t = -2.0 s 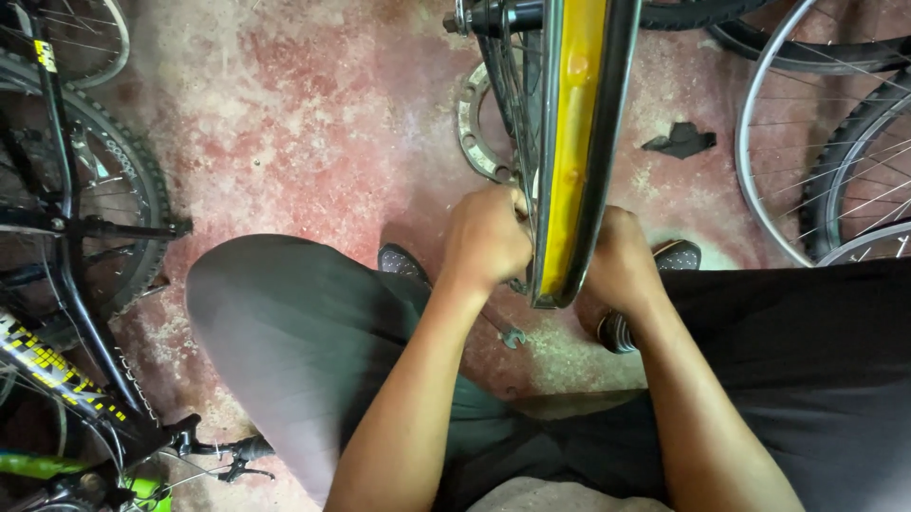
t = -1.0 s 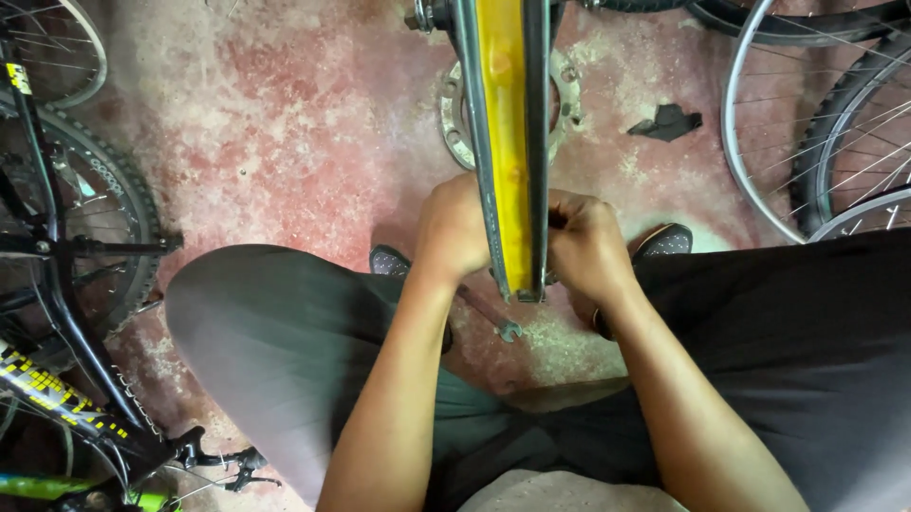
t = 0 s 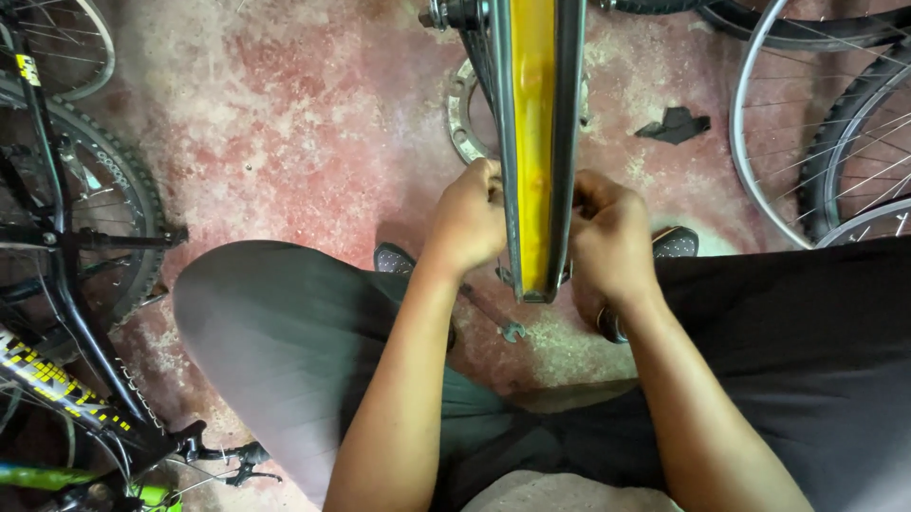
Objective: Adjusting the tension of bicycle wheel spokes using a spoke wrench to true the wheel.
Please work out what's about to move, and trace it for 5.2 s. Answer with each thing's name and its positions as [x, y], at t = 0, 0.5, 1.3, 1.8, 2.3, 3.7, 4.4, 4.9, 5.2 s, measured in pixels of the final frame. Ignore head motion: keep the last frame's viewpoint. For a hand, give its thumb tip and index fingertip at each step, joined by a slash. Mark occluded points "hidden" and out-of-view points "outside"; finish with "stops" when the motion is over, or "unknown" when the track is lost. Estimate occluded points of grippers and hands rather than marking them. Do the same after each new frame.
bicycle wheel with yellow rim tape: [534, 135] [517, 140] [519, 142] [517, 143] [522, 143] [539, 143] [520, 147] [506, 147] [509, 147]
left hand: [521, 199]/[512, 178] [530, 193]/[513, 168] [491, 151]/[511, 164] [487, 139]/[504, 159] [472, 117]/[494, 170] [497, 130]/[497, 127] [515, 161]/[506, 155] [508, 167]/[507, 146] [518, 175]/[519, 157]
right hand: [548, 209]/[542, 200] [570, 195]/[576, 181] [572, 192]/[574, 176] [575, 191]/[573, 176] [573, 193]/[571, 179] [575, 190]/[571, 183] [576, 193]/[571, 180] stops

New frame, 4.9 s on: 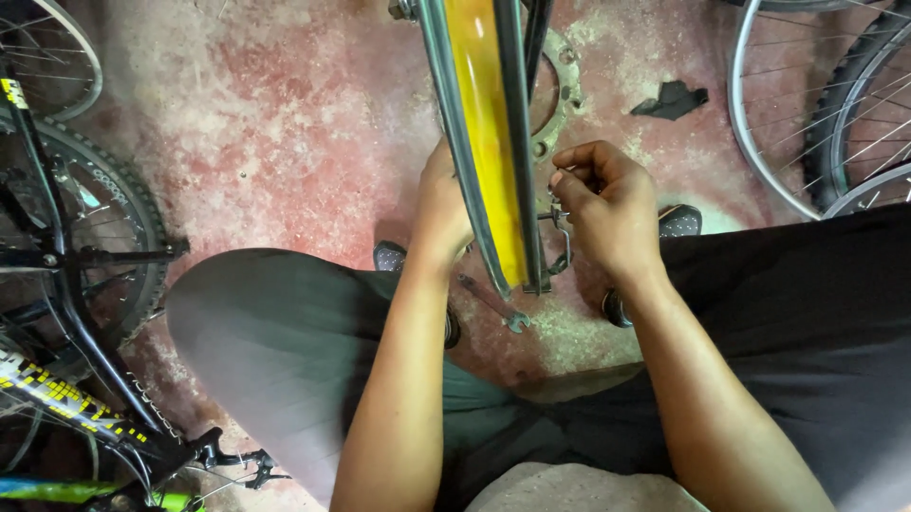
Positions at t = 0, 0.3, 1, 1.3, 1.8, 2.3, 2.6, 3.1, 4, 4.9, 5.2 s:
bicycle wheel with yellow rim tape: [487, 135] [489, 135] [499, 136] [495, 136] [484, 132] [464, 135] [469, 134] [488, 132] [463, 134] stops
round silver spoke wrench: [557, 175] [555, 177] [553, 175] [553, 176] [538, 198] [523, 220] [529, 233] [531, 227] [534, 216] [541, 188] [539, 188]
left hand: [490, 156]/[489, 134] [500, 165]/[500, 146] [505, 164]/[498, 158] [504, 163]/[498, 152] [515, 174]/[520, 167] [523, 166]/[527, 156] [518, 171]/[522, 157] [505, 177]/[512, 158] [509, 178]/[515, 164] [507, 186]/[511, 174] [508, 187]/[509, 174]
right hand: [560, 180]/[557, 166] [559, 182]/[555, 170] [558, 182]/[554, 169] [556, 181]/[553, 168] [537, 215]/[523, 205] [528, 226]/[517, 213] [533, 239]/[521, 218] [522, 243]/[521, 221] [538, 206]/[534, 190] [581, 198]/[549, 160] [580, 194]/[550, 160]

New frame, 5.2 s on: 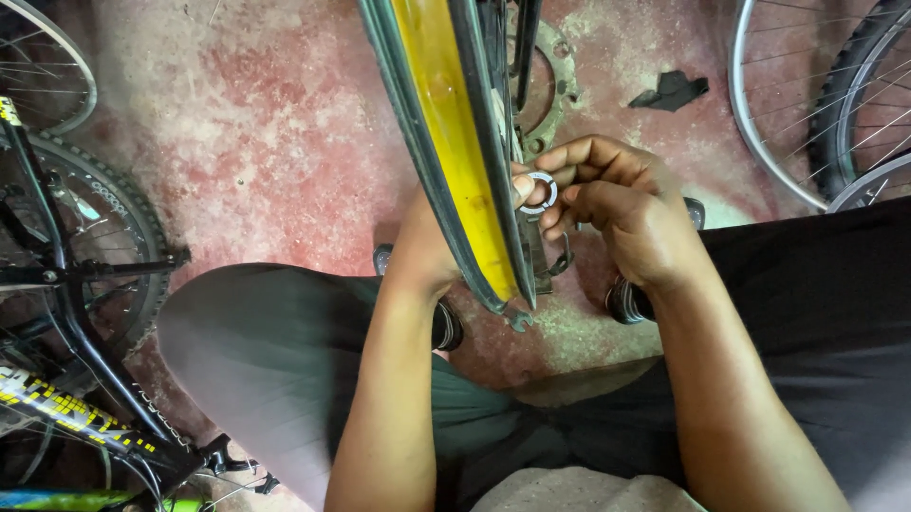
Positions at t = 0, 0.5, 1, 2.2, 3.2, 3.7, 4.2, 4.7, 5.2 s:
bicycle wheel with yellow rim tape: [453, 142] [459, 145] [459, 147] [459, 149] [449, 143] [448, 141] [473, 136] [485, 128] [494, 130]
round silver spoke wrench: [535, 192] [532, 194] [532, 197] [546, 193] [533, 234] [528, 242] hidden hidden hidden
left hand: [503, 192]/[505, 179] [506, 191]/[507, 178] [510, 194]/[509, 180] [512, 194]/[509, 180] [516, 190]/[512, 175] [517, 197]/[511, 181] [523, 185]/[517, 169] stops
right hand: [577, 197]/[545, 163] [561, 189]/[537, 168] [558, 181]/[529, 171] [553, 186]/[538, 173] [519, 238]/[519, 224] [538, 243]/[515, 238] [522, 237]/[517, 227] [522, 245]/[515, 227] [525, 251]/[517, 232]

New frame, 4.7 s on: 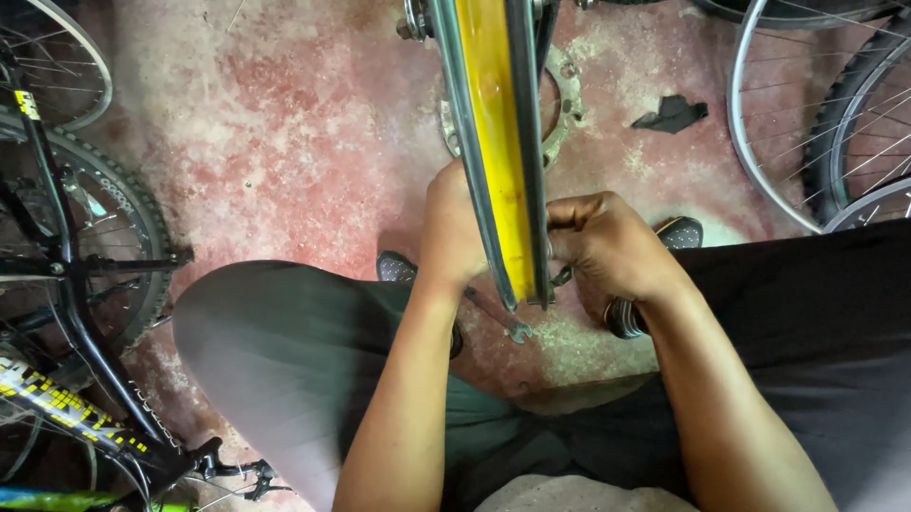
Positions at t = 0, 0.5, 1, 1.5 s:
right hand: [529, 256]/[523, 238] [532, 261]/[525, 243] [538, 261]/[528, 244] [554, 218]/[547, 197]

